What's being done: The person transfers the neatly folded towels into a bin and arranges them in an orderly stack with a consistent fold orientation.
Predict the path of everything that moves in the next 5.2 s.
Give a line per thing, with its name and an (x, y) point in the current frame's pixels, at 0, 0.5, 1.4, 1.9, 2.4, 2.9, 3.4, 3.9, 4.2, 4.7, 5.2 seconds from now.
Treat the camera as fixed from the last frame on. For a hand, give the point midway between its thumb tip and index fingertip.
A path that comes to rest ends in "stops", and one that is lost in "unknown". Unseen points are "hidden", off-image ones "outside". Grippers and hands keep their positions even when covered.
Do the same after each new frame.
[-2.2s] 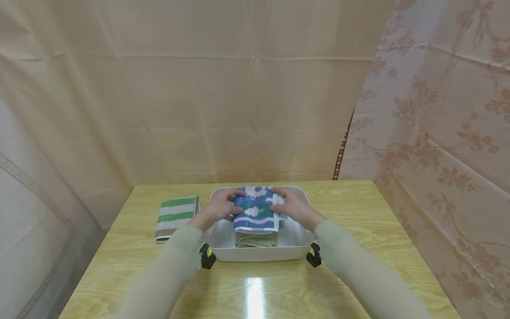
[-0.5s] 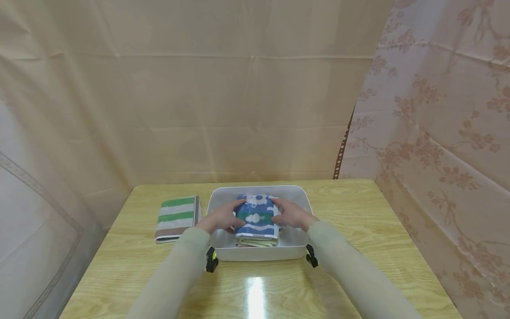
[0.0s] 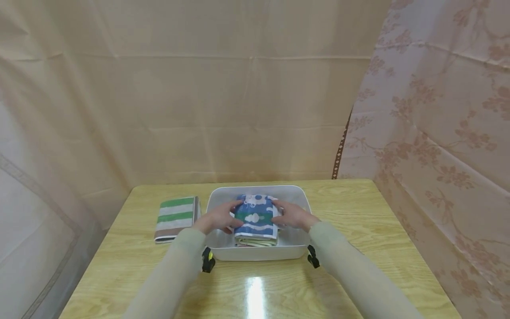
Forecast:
left hand: (245, 213) (241, 211) (222, 199) (211, 199) (198, 202) (186, 205) (173, 211) (163, 217) (160, 220) (163, 225) (165, 229)
right hand: (272, 210) (276, 209) (293, 198) (304, 201) (308, 206) stops

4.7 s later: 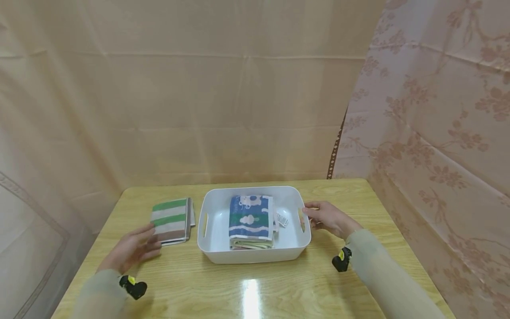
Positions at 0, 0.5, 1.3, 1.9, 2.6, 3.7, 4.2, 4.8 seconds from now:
green, white and brown striped towel: (171, 221) (172, 224) (171, 223) (174, 224) (163, 230) (165, 231) (163, 233) (162, 235)
left hand: (155, 228) (158, 233) (160, 238) (162, 242) (151, 244) stops

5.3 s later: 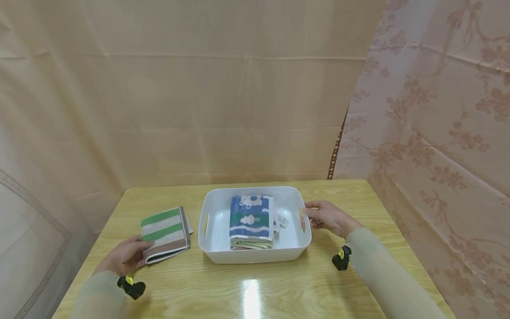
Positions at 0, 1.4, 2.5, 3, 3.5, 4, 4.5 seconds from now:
green, white and brown striped towel: (165, 235) (172, 210) (186, 188) (196, 187) (205, 189) (215, 191) (226, 196)
left hand: (154, 240) (157, 209) (170, 189) (180, 187) (188, 187) (197, 188) (208, 192)
right hand: (303, 208) (302, 209) (303, 209) (303, 208) (302, 204) (297, 193) (282, 193)

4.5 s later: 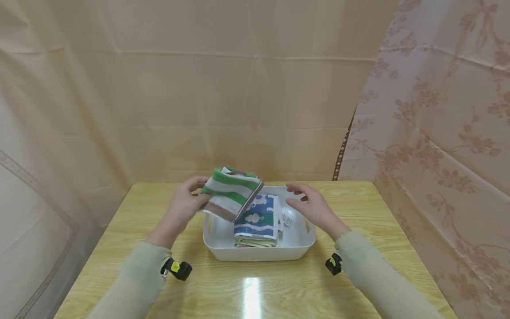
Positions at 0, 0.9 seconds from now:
green, white and brown striped towel: (232, 194) (245, 203)
left hand: (214, 189) (228, 197)
right hand: (287, 192) (266, 195)

